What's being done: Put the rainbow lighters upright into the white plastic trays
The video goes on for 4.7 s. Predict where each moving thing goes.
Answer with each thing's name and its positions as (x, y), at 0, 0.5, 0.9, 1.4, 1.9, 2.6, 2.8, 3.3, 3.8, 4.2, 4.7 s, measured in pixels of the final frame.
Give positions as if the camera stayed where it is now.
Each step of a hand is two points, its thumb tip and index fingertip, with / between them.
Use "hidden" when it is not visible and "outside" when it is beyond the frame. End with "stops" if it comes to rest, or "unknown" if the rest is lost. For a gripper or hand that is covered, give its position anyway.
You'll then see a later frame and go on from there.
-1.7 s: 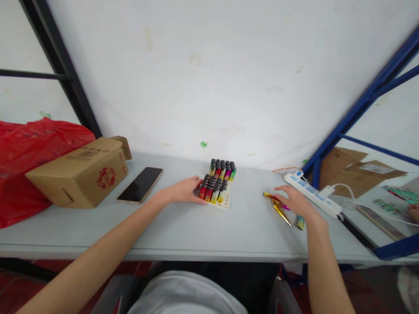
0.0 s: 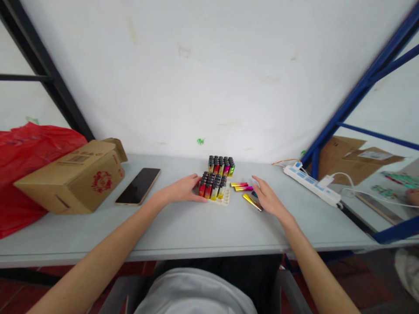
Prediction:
pink and gold lighter: (244, 188) (240, 189) (238, 189) (253, 179) (243, 180) (243, 182) (243, 182) (240, 182) (227, 195) (222, 192) (221, 193)
right hand: (255, 185)/(251, 176) (247, 189)/(247, 188) (243, 190)/(244, 187) (251, 171)/(250, 172) (233, 175)/(240, 186) (234, 176)/(242, 190) (234, 177)/(241, 190) (231, 178)/(236, 188) (226, 187)/(231, 198) (221, 198)/(225, 202) (244, 183)/(239, 179)

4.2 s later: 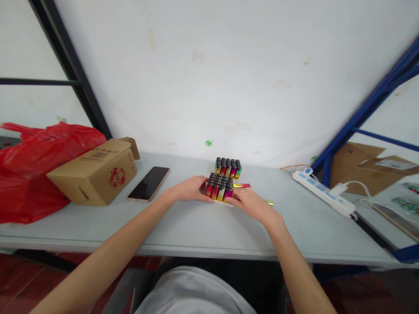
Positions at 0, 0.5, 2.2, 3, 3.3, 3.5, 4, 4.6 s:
red and gold lighter: (242, 186) (242, 186) (254, 180) (253, 183) (252, 183) (244, 182) (236, 188) (235, 185)
right hand: (227, 199)/(231, 203) (250, 186)/(246, 182) (244, 174)/(250, 187) (243, 178)/(253, 190) (242, 178)/(249, 189) (239, 179)/(238, 186) (236, 184)/(238, 192) (262, 202)/(261, 198)

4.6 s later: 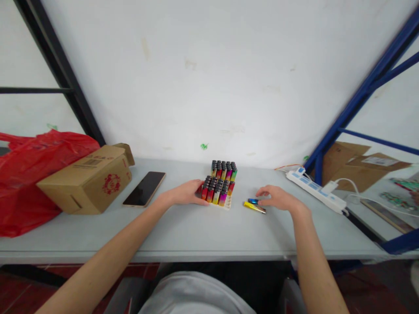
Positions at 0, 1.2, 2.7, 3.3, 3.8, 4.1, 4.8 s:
blue and gold lighter: (255, 201) (244, 179) (245, 184) (246, 184) (240, 181) (232, 192) (231, 191)
right hand: (258, 203)/(257, 199) (243, 173)/(244, 179) (236, 180)/(244, 191) (239, 180)/(245, 191) (234, 180)/(238, 189) (230, 186)/(239, 196) (237, 195)/(240, 197)

